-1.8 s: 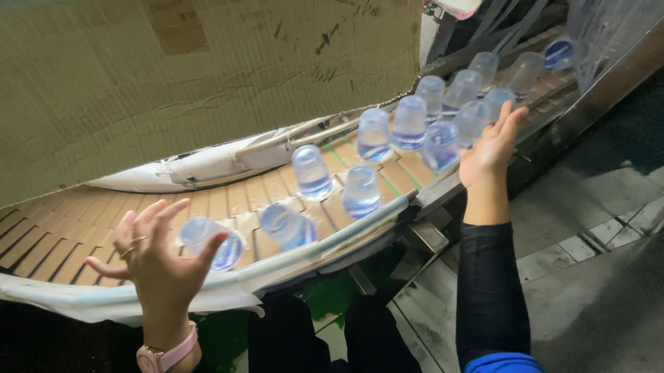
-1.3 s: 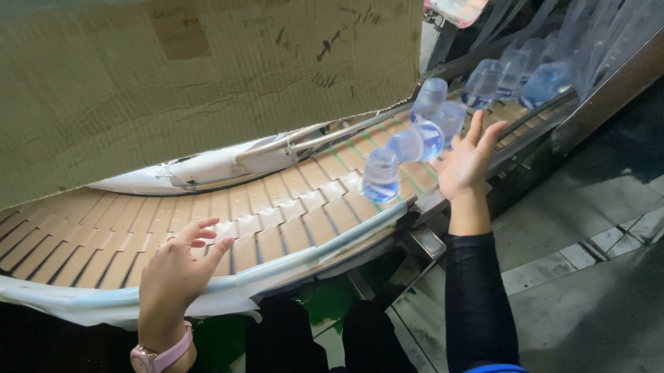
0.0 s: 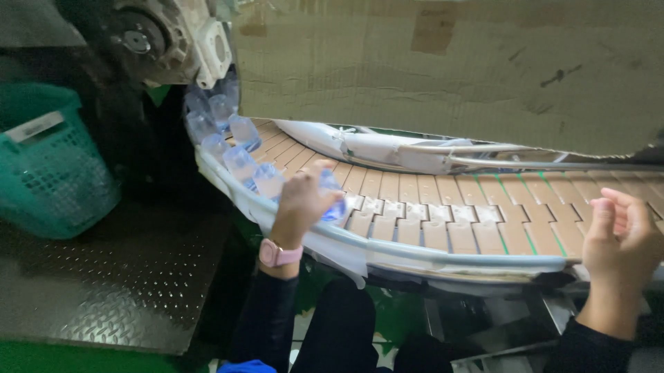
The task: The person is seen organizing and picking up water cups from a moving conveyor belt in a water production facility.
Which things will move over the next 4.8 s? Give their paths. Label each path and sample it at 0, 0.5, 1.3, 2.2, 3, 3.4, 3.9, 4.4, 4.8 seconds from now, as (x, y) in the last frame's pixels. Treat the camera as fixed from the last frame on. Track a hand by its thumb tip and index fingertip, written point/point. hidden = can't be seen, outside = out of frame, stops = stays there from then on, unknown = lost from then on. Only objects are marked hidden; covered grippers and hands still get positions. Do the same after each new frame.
clear sealed water cup: hidden hidden (283, 159) (375, 177) (415, 183) (415, 183) (415, 183) (415, 183) hidden
left hand: (342, 196)/(337, 166) (380, 181)/(351, 148) (382, 183)/(366, 174) (377, 191)/(351, 171) (382, 203)/(378, 166) (377, 187)/(365, 170) (363, 185)/(352, 184) stops
right hand: (608, 203)/(604, 192) (570, 208)/(561, 203) outside outside (605, 177)/(570, 173) (602, 173)/(571, 170) (626, 195)/(624, 184) outside outside

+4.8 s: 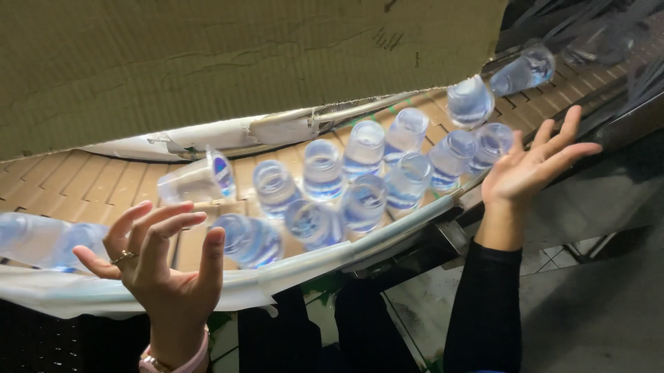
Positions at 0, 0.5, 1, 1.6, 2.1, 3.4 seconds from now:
clear sealed water cup: (29, 238) (29, 238) (270, 230) (269, 205) (269, 205) hidden
left hand: (218, 226)/(202, 228) (283, 252)/(239, 208) (286, 250)/(271, 210) (252, 226)/(212, 187) (249, 229)/(219, 207) unknown
right hand: (591, 161)/(582, 107) (559, 124)/(514, 92) (537, 115)/(506, 89) (512, 112)/(483, 97) (487, 109)/(451, 94) (585, 20)/(572, 15)

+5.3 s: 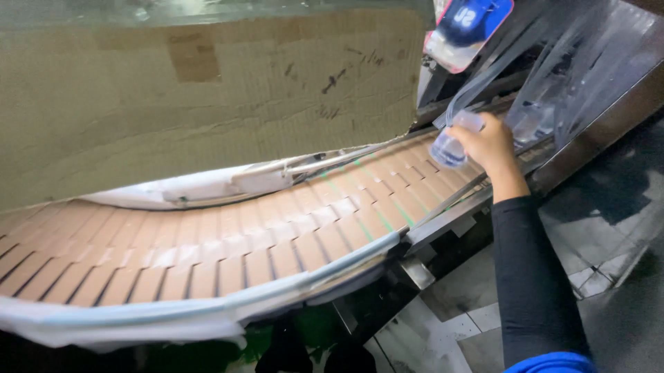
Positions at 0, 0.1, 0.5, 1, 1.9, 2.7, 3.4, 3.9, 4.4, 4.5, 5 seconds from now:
clear sealed water cup: (455, 140) (424, 153) (436, 185) (436, 185) hidden hidden hidden hidden hidden hidden hidden
clear sealed water cup: hidden hidden hidden hidden (37, 266) (209, 267) (208, 272) (273, 270) (428, 184) (454, 176) (586, 153)
clear sealed water cup: hidden hidden hidden hidden (163, 299) (163, 299) (163, 299) (380, 207) (498, 160) (525, 158) (649, 143)
right hand: (451, 132)/(465, 125) (429, 147)/(457, 128) (381, 217)/(387, 196) (317, 238)/(313, 209) (475, 214)/(434, 215) (506, 197)/(498, 172) (407, 192)/(415, 185) (395, 197)/(394, 168) (481, 169)/(498, 156) (491, 169)/(508, 156) (505, 194)/(476, 199)

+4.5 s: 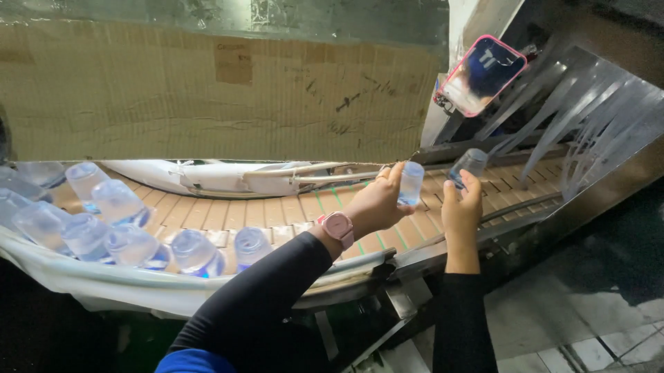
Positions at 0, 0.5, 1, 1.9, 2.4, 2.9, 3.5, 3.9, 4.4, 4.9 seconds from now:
clear sealed water cup: (410, 183) (519, 165) hidden hidden hidden hidden hidden hidden hidden hidden
clear sealed water cup: (468, 168) (568, 157) hidden hidden hidden hidden hidden hidden hidden hidden
clear sealed water cup: hidden hidden hidden hidden hidden hidden (173, 250) (351, 175) (351, 175) hidden
left hand: (410, 214)/(399, 168) (245, 201)/(234, 178) (138, 214)/(122, 207) (163, 262)/(153, 211) (165, 260)/(137, 197) (160, 262)/(74, 183) (189, 251)/(185, 223) (314, 211)/(323, 171) (318, 206)/(325, 167) (315, 213)/(317, 174)
right hand: (447, 182)/(462, 171) (450, 199)/(430, 206) (510, 190)/(475, 198) (471, 179)/(469, 168) (466, 175)/(448, 167) (413, 181)/(399, 181) (363, 229)/(353, 212) (375, 207)/(387, 197) (414, 189)/(383, 205) (496, 178)/(501, 168)

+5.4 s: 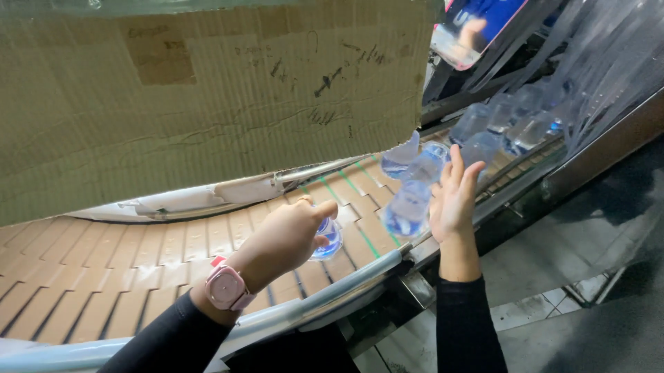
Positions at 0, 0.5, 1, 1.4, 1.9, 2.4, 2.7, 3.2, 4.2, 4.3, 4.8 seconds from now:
clear sealed water cup: (326, 237) (346, 185) hidden hidden hidden hidden hidden hidden hidden hidden hidden
clear sealed water cup: hidden hidden hidden hidden hidden hidden (5, 320) (179, 278) (156, 261) (159, 259) (296, 215)
clear sealed water cup: hidden hidden hidden hidden hidden hidden outside (211, 253) (225, 259) (225, 259) (362, 194)
left hand: (318, 242)/(334, 209) (299, 229)/(280, 185) (55, 290)/outside (149, 301)/(83, 243) (144, 283)/(120, 266) (189, 283)/(146, 259) (211, 304)/(167, 260) (206, 290)/(174, 255) (142, 279)/(160, 239) (151, 276)/(159, 238) (90, 288)/(42, 269)
right hand: (486, 161)/(462, 142) (426, 168)/(412, 151) (380, 195)/(374, 173) (382, 196)/(379, 175) (243, 326)/(243, 294) (360, 229)/(346, 245) (411, 212)/(415, 188) (431, 185)/(428, 156) (329, 208)/(334, 181) (295, 246)/(291, 214) (367, 197)/(349, 182)

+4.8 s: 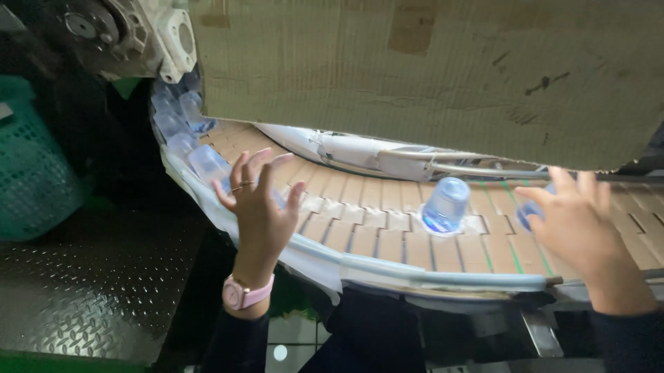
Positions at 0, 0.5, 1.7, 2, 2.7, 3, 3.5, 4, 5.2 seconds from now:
clear sealed water cup: (533, 211) outside hidden hidden hidden hidden hidden hidden hidden
clear sealed water cup: hidden hidden (302, 192) (401, 231) (576, 195) (586, 208) hidden hidden hidden
left hand: (301, 188)/(287, 162) (413, 227)/(420, 172) (380, 232)/(369, 179) (392, 242)/(401, 220) (383, 227)/(379, 194) (382, 224)/(373, 194) (289, 185)/(254, 152) (392, 226)/(388, 166) (391, 218)/(367, 193)
right hand: (532, 218)/(518, 196) (463, 270)/(457, 232) outside outside (558, 213)/(582, 189) (555, 241)/(581, 207) (524, 219)/(528, 203) (564, 218)/(566, 224) outside

